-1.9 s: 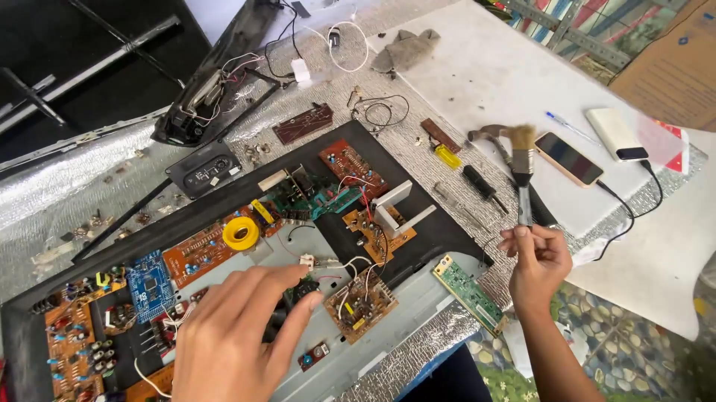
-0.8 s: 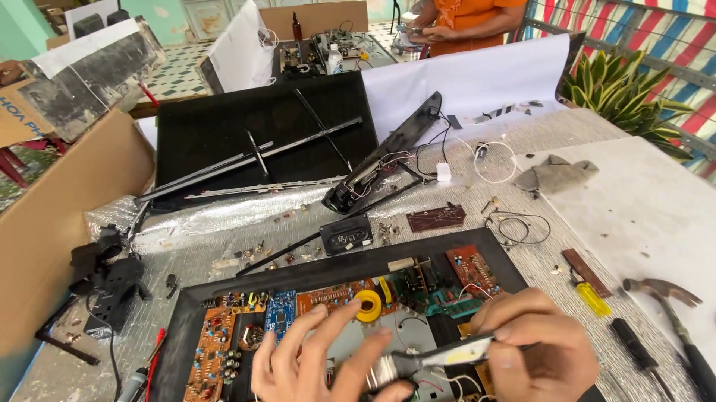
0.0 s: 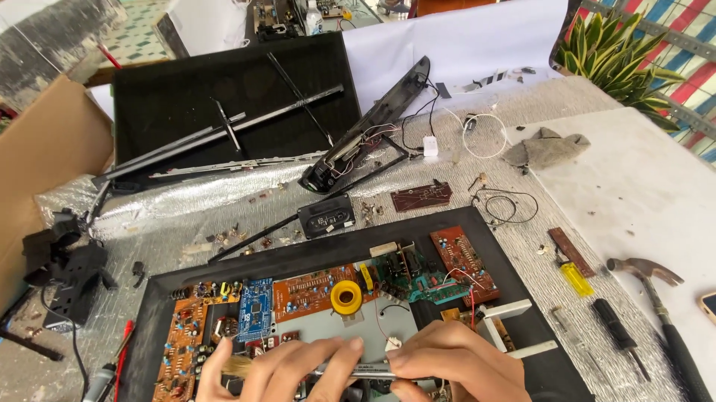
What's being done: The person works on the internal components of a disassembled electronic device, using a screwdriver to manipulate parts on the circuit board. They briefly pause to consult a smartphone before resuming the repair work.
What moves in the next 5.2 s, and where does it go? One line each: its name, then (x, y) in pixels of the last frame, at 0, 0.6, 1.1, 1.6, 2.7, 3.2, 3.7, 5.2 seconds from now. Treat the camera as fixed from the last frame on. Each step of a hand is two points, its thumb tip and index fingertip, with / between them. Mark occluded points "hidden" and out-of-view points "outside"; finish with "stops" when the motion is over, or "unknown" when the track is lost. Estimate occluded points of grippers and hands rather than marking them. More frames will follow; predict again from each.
black-handled paintbrush: (360, 370) (370, 368) (362, 362) (372, 353) (367, 360) (362, 361) (356, 356) (380, 379)
left hand: (362, 386)/(361, 335) (375, 378)/(371, 332) (371, 376)/(375, 334) (369, 359)/(370, 324) (349, 363)/(369, 340) (365, 394)/(365, 342) (343, 370)/(354, 348) outside/(321, 368)
right hand: (393, 385)/(390, 352) (415, 367)/(379, 350) (414, 357)/(380, 345) (414, 371)/(389, 324) (405, 368)/(386, 348) (413, 358)/(384, 349) (416, 365)/(391, 346) (408, 376)/(405, 367)

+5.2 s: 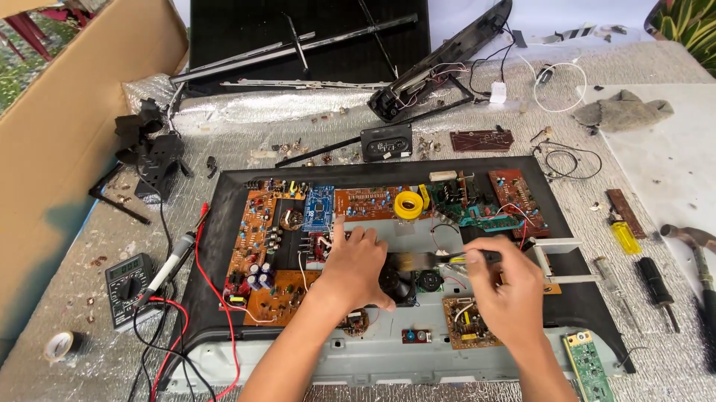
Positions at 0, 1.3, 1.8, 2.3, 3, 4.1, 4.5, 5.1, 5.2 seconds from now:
black-handled paintbrush: (439, 260) (442, 263) (450, 252) (507, 252) (612, 291) stops
clear-handled tester screwdriver with brass cap: (616, 290) (616, 290) (616, 290) (616, 290) (681, 321) (667, 268) (450, 228) (420, 240) (416, 241)
left hand: (398, 311)/(376, 257) (398, 310)/(376, 261) (398, 309)/(375, 262) (396, 309)/(376, 260) (389, 305)/(373, 253) (396, 301)/(375, 260) (393, 292)/(375, 259) stops
right hand: (471, 254)/(466, 251) (475, 257)/(470, 253) (475, 248)/(469, 244) (556, 268)/(552, 258) (660, 297)/(658, 297) (651, 288)/(655, 285) (424, 247)/(439, 207) (401, 242)/(395, 246) (399, 247)/(394, 247)

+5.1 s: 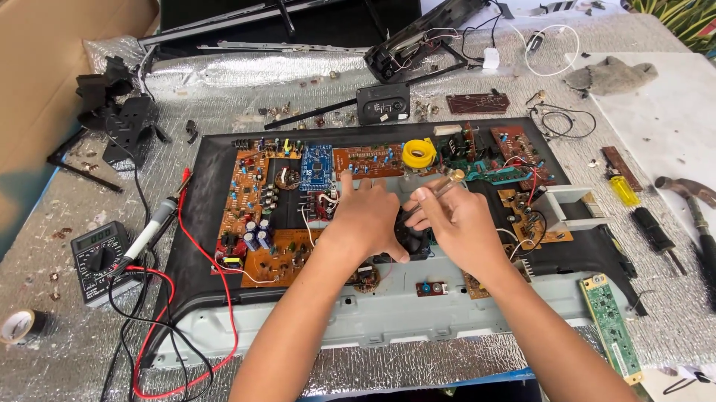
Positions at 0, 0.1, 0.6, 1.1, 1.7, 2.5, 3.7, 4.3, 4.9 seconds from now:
clear-handled tester screwdriver with brass cap: (437, 191) (432, 193) (432, 199) (435, 198) (431, 201) (424, 202) (421, 197) (419, 198) (425, 196)
right hand: (418, 192)/(410, 199) (416, 198)/(408, 201) (419, 199)/(410, 216) (423, 204)/(411, 212) (418, 202)/(411, 221) (413, 204)/(411, 229) (416, 197)/(419, 220) (414, 198)/(426, 225) (417, 197)/(417, 219)

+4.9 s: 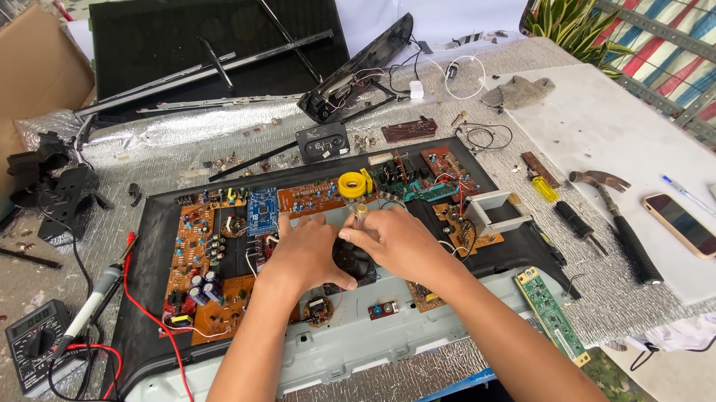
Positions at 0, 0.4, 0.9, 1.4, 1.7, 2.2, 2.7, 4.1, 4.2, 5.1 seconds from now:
left hand: (352, 288)/(331, 247) (354, 288)/(333, 244) (356, 290)/(332, 246) (356, 288)/(333, 246) (354, 288)/(332, 246) (354, 287)/(331, 243) (354, 289)/(328, 244) (347, 282)/(333, 255) (344, 270)/(331, 261) (321, 280)/(311, 262)
right hand: (344, 224)/(348, 244) (344, 233)/(340, 245) (347, 233)/(345, 247) (341, 237)/(343, 254) (341, 236)/(343, 255) (342, 234)/(349, 251) (347, 228)/(347, 244) (346, 236)/(372, 248) (343, 236)/(383, 251) (346, 235)/(341, 243)

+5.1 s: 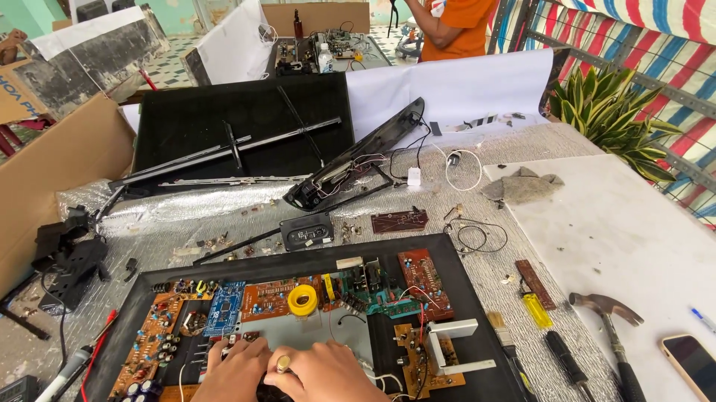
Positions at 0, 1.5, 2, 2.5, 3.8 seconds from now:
clear-handled tester screwdriver with brass cap: (283, 366) (284, 365) (279, 356) (283, 351) (271, 366)
left hand: (271, 393)/(267, 368) (281, 369)/(270, 363) (280, 374)/(271, 361) (283, 371)/(275, 364) (274, 394)/(274, 376)
right hand: (272, 374)/(273, 374) (272, 365)/(283, 374) (268, 367)/(281, 379) (270, 363)/(282, 377) (257, 383)/(271, 393)

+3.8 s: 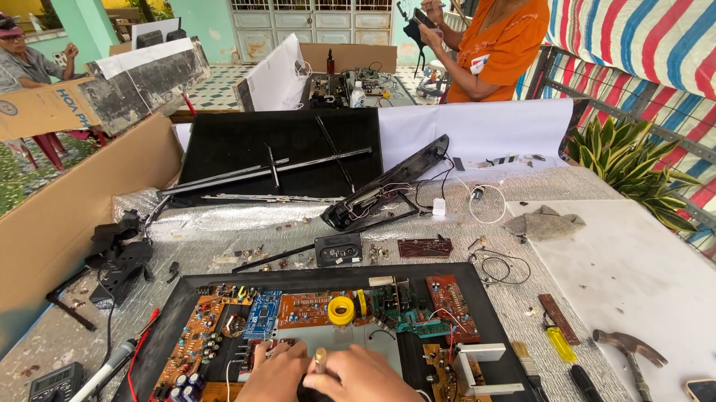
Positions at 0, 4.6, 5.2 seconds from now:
clear-handled tester screwdriver with brass cap: (319, 363) hidden (343, 361)
left hand: (307, 399)/(306, 382) (310, 391)/(318, 351) (334, 358)/(335, 355)
right hand: (307, 376)/(316, 389) outside (334, 356)/(323, 343)

